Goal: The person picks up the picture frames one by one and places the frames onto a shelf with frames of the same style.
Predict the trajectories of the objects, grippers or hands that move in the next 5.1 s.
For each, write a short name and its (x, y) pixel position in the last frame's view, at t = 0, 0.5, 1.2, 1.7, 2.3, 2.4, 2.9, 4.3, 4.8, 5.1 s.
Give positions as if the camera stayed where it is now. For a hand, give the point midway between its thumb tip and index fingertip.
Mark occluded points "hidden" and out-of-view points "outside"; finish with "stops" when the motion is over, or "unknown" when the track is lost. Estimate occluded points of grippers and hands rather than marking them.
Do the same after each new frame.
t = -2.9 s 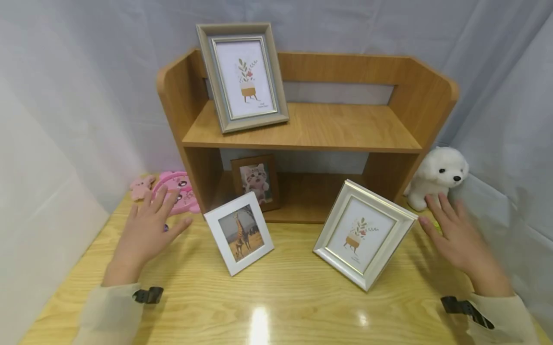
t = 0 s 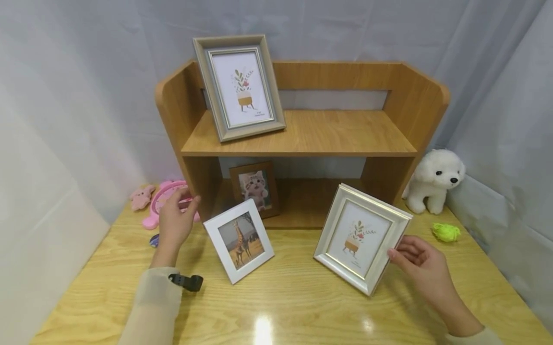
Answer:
large cream picture frame with gold trim: (362, 239) (365, 239) (376, 236) (388, 219) (390, 191) (392, 181) (392, 142) (373, 82) (363, 88) (362, 89)
right hand: (380, 244) (386, 239) (406, 238) (425, 226) (433, 196) (433, 187) (433, 149) (398, 78) (383, 82) (381, 82)

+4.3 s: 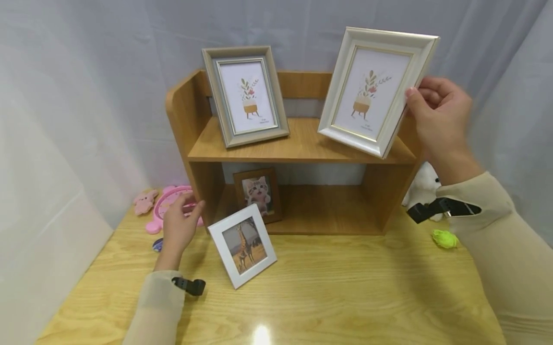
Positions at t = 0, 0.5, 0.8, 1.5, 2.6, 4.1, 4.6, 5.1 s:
large cream picture frame with gold trim: (374, 92) (364, 97) stops
right hand: (398, 88) (384, 92) (382, 92) (382, 95) (394, 121) (404, 188) (401, 193) (396, 194)

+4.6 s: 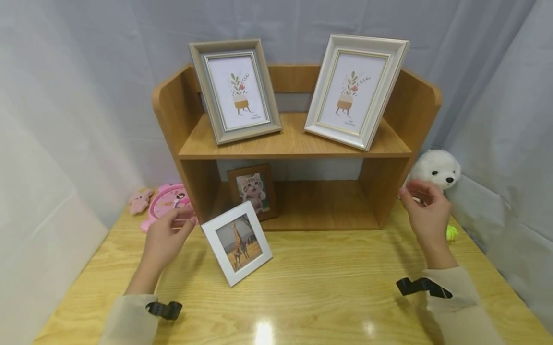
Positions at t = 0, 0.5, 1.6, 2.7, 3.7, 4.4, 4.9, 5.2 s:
small white frame with giraffe photo: (238, 242) (238, 242) (238, 244) (238, 243) (245, 244) (260, 238) (275, 230) (284, 227)
left hand: (191, 213) (191, 223) (207, 241) (213, 245) (219, 238) (233, 229) (248, 221) (258, 216)

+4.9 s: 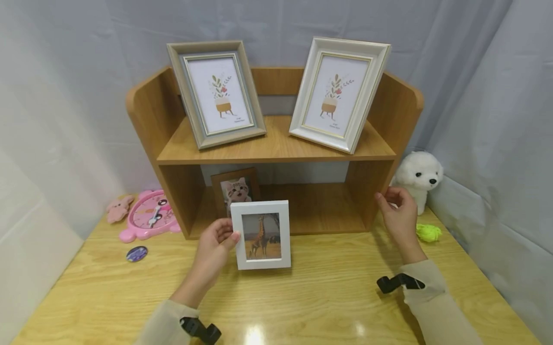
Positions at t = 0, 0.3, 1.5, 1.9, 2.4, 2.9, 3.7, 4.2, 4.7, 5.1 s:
small white frame with giraffe photo: (261, 236) (271, 232) (295, 213) (302, 207) (310, 200) (315, 197) stops
left hand: (233, 227) (243, 222) (267, 202) (275, 195) (284, 188) (289, 185) (291, 187) (291, 187) (290, 187) (286, 191)

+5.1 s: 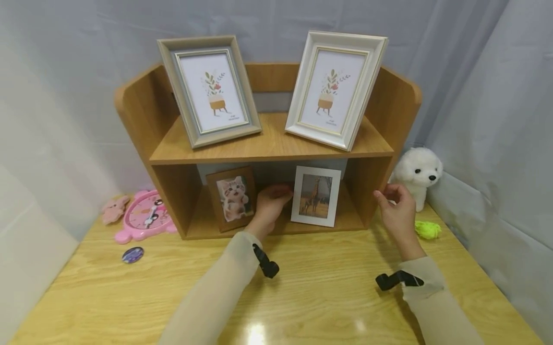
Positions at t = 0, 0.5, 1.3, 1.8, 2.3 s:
left hand: (283, 190) (278, 194) (261, 203) (249, 206) (231, 210)

